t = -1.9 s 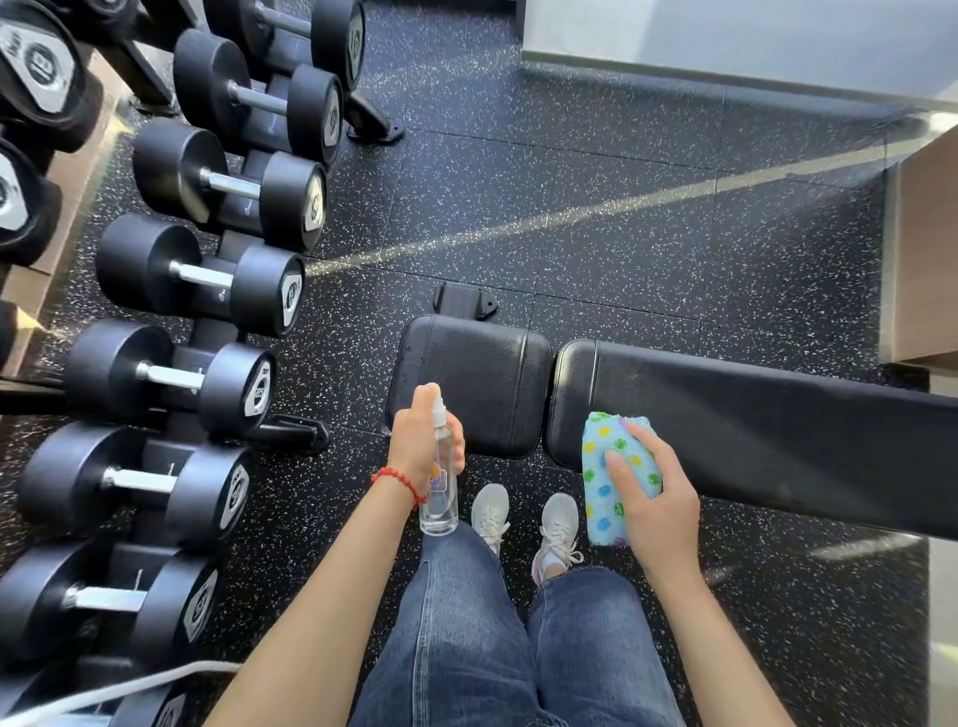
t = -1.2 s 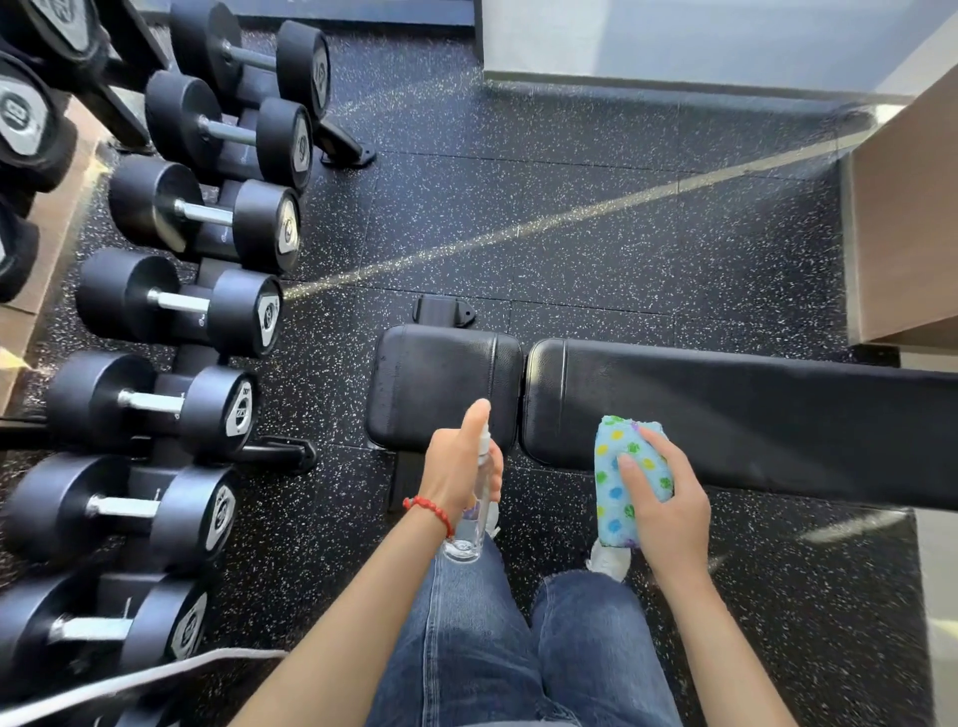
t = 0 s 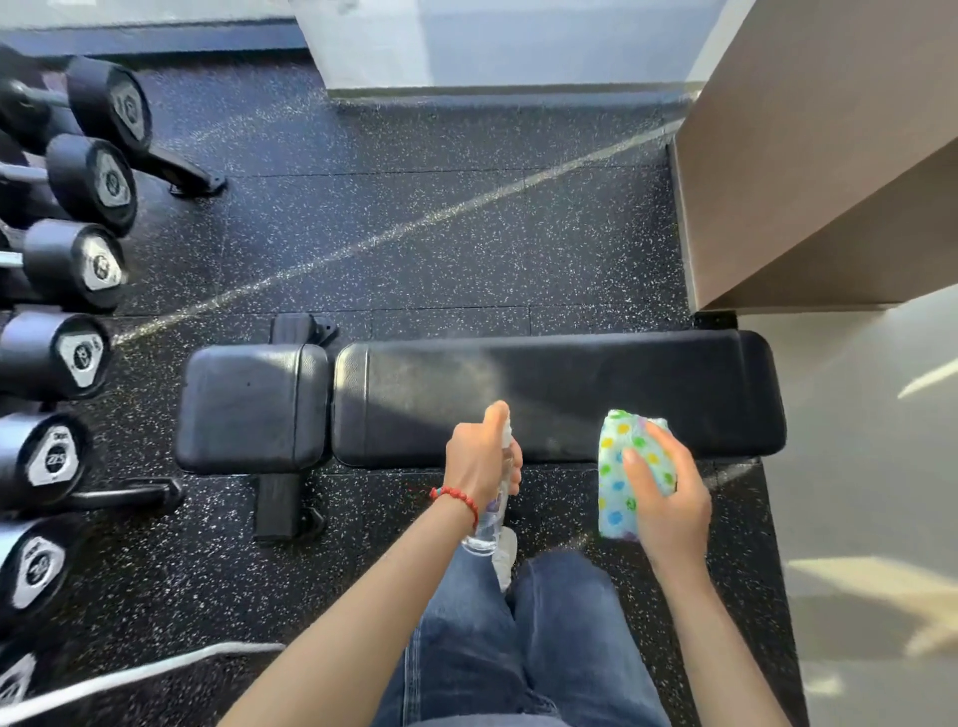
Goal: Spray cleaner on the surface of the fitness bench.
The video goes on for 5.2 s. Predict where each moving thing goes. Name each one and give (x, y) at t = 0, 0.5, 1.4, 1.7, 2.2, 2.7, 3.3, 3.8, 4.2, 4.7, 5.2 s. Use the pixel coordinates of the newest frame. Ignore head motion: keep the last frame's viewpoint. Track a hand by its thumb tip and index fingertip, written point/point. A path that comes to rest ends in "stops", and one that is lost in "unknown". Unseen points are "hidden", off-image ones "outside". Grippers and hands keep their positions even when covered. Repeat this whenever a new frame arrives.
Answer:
clear spray bottle: (489, 495) (685, 490) (919, 499) (943, 516) outside outside outside outside outside outside hidden
polka-dot cloth: (632, 474) (807, 467) outside outside outside outside outside outside outside hidden hidden
left hand: (507, 404)/(519, 460) (684, 393)/(702, 458) (940, 414)/(957, 478) outside outside outside outside outside unknown
right hand: (629, 448)/(647, 421) (801, 443)/(809, 417) outside outside outside outside outside outside unknown

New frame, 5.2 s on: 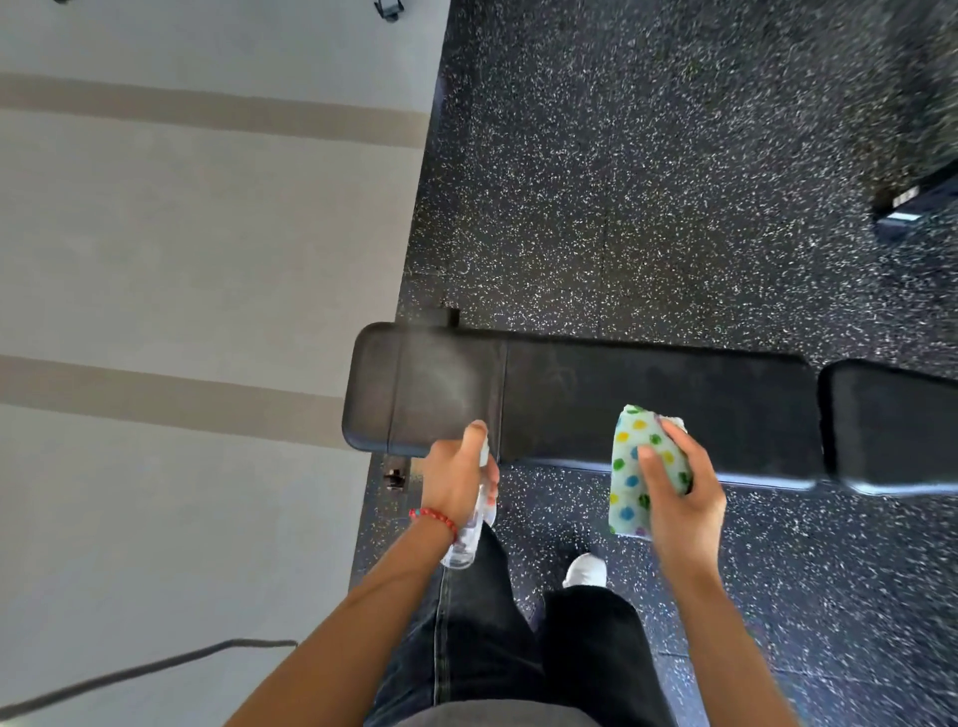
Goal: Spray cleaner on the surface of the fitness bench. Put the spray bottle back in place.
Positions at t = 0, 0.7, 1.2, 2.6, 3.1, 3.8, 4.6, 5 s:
clear spray bottle: (470, 510) (815, 575) outside outside outside outside outside outside
polka-dot cloth: (644, 471) outside outside outside outside outside outside outside
left hand: (487, 418)/(498, 478) (842, 487)/(857, 555) outside outside outside outside outside outside
right hand: (642, 446)/(656, 420) outside outside outside outside outside outside outside

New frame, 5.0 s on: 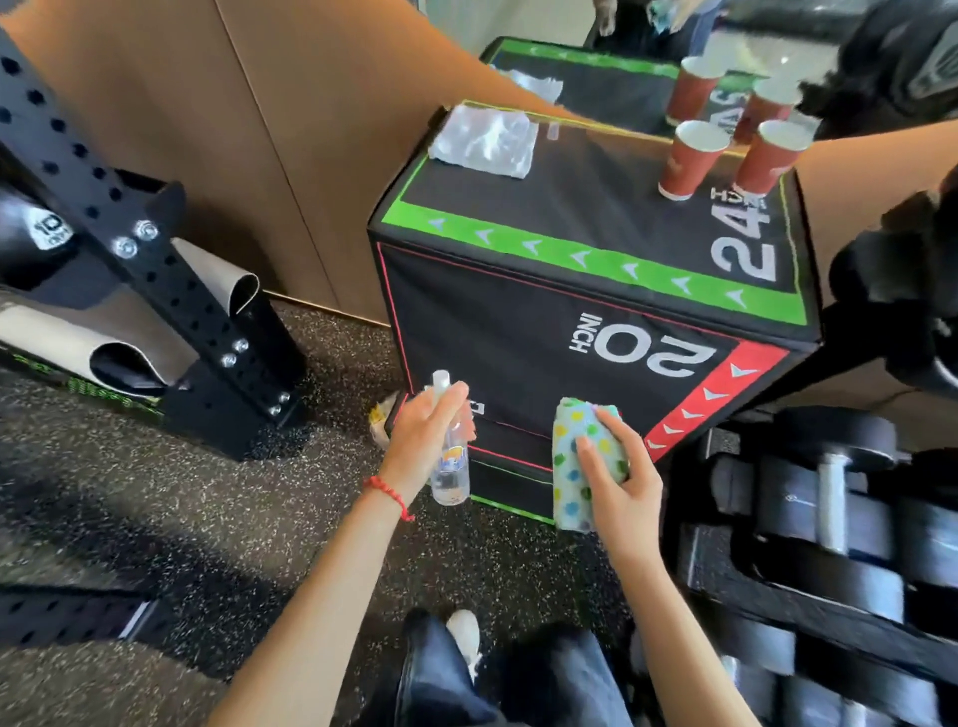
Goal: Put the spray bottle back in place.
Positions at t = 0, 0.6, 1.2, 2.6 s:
clear spray bottle: (448, 445) (496, 223) (504, 148) (501, 149)
polka-dot cloth: (587, 463) (600, 259) (573, 199) (562, 201)
left hand: (467, 375)/(468, 408) (513, 165)/(511, 207) (519, 101)/(516, 135) (505, 134)/(500, 128)
right hand: (581, 440)/(593, 413) (599, 237)/(606, 221) (574, 179)/(587, 168) (559, 207)/(584, 183)

